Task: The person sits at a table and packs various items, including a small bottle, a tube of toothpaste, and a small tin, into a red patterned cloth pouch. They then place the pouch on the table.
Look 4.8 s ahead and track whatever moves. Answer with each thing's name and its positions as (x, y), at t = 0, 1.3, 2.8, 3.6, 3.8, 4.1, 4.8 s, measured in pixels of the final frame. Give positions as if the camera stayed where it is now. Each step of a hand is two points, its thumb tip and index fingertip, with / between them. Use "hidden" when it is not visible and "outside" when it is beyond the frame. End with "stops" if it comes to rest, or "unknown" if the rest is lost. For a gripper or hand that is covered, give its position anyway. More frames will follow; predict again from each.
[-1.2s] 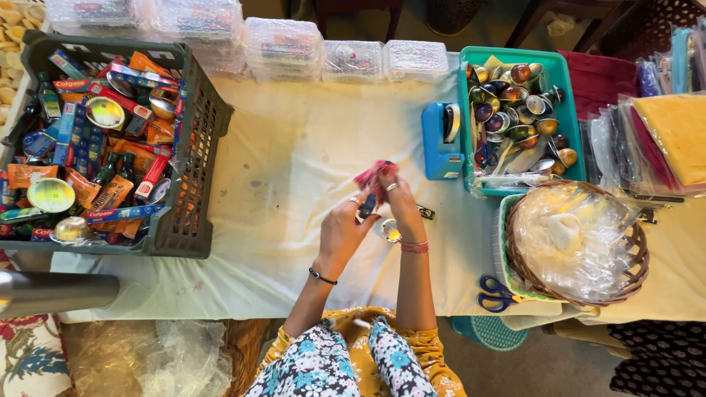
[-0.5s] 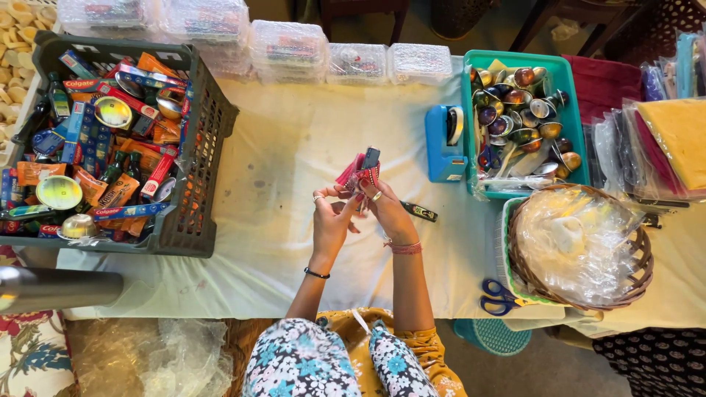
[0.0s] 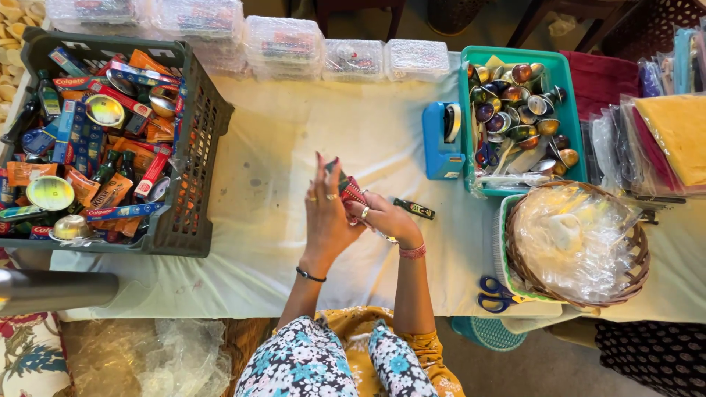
red patterned cloth: (352, 193) (352, 190) (397, 172) (362, 178) (359, 184) (400, 177) (273, 228)
small blue and red toothpaste box: (341, 181) (342, 174) (384, 191) (371, 182) (359, 174) (343, 206) (350, 211)
left hand: (371, 216)/(334, 162) (365, 214)/(325, 159) (372, 223)/(370, 199) (361, 208)/(373, 211) (338, 202)/(353, 205) (340, 223)/(340, 220) (278, 220)/(273, 219)
right hand: (351, 200)/(350, 212) (357, 188)/(343, 192) (413, 163)/(387, 166) (389, 166)/(362, 173) (362, 179)/(351, 185) (400, 177)/(393, 180) (361, 205)/(366, 194)

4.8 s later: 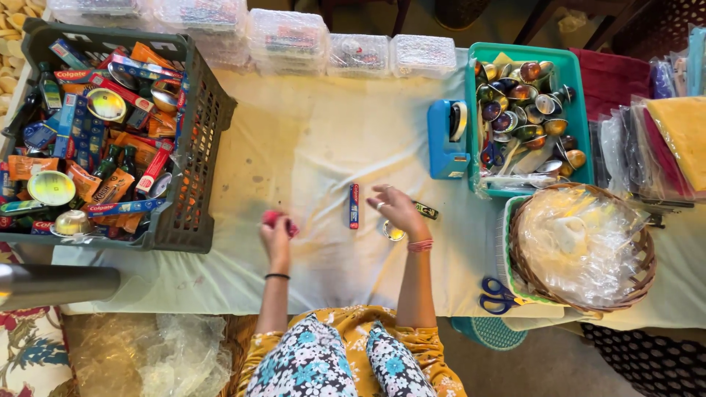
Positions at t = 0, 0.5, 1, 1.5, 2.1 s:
left hand: (283, 214)/(278, 213) (301, 237)/(283, 219) stops
right hand: (369, 201)/(373, 189) (471, 181)/(468, 172) (590, 214)/(606, 213) (576, 205)/(581, 209) (571, 201)/(573, 203)

